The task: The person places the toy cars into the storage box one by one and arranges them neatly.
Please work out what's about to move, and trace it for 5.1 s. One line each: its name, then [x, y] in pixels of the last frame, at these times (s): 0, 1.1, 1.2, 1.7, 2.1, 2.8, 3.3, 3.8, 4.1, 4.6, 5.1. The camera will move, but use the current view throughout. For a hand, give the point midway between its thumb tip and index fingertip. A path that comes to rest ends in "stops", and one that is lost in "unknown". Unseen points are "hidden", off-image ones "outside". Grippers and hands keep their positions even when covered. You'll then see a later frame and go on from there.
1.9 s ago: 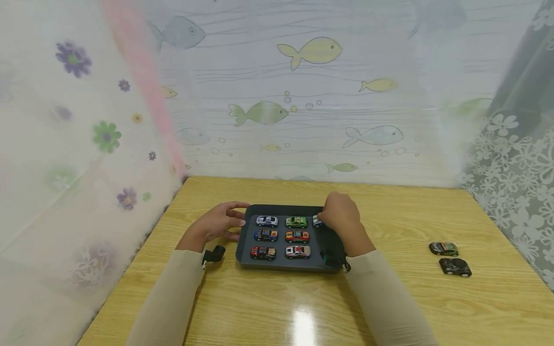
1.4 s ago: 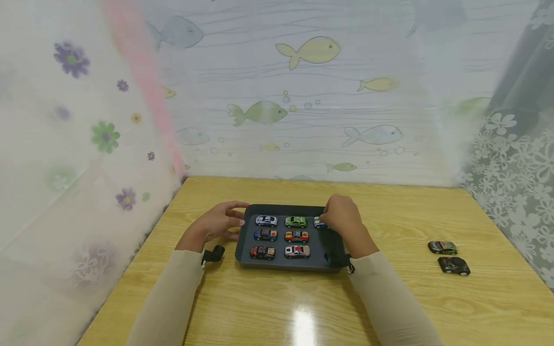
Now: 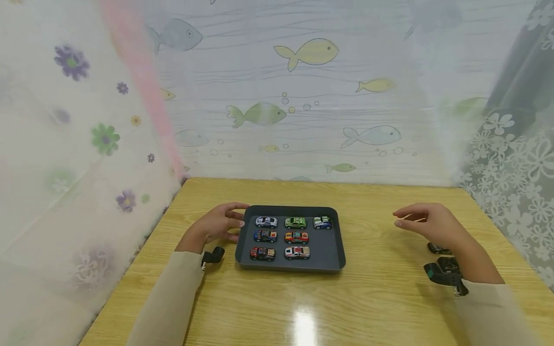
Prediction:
black and green patterned toy car: [439, 249] [439, 249] [441, 247] [440, 247] [438, 246] [434, 245] [423, 236] [399, 223] [386, 215] [366, 210] [348, 212]
right hand: [392, 218] [441, 241] [441, 243] [440, 243] [437, 243] [434, 244] [420, 235] [398, 223] [387, 216] [366, 210] [348, 214]

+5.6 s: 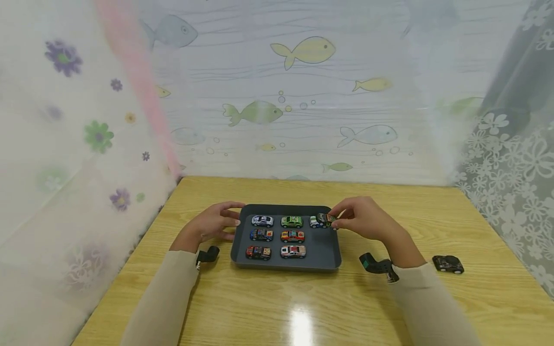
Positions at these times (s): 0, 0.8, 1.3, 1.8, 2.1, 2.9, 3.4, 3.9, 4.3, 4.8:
black and green patterned toy car: [328, 220] [320, 232] stops
right hand: [328, 221] [319, 231] [319, 233] [318, 234] [318, 235] [324, 229] [361, 228] [414, 238] [439, 252] [443, 260]

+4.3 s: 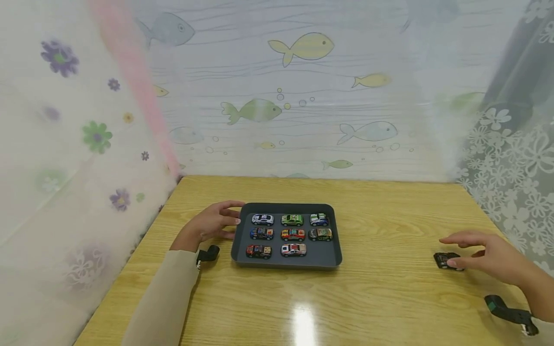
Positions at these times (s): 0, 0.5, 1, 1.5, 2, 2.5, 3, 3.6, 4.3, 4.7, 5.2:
black toy car: [449, 261] [447, 261] [445, 260] [434, 258] [419, 256] [405, 254] [390, 253] [370, 251] [357, 246] [353, 236] [346, 232]
right hand: [441, 249] [445, 258] [441, 259] [431, 258] [415, 256] [400, 253] [386, 251] [366, 249] [353, 244] [351, 236] [344, 232]

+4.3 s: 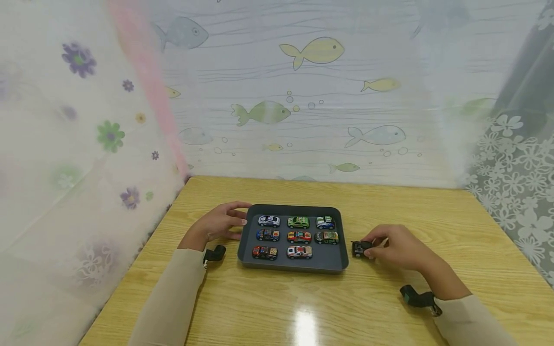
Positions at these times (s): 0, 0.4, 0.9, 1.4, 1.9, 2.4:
black toy car: [364, 249] [360, 239] [354, 234] [341, 235] [328, 239] [330, 250]
right hand: [361, 248] [358, 240] [351, 235] [339, 234] [328, 240] [327, 250]

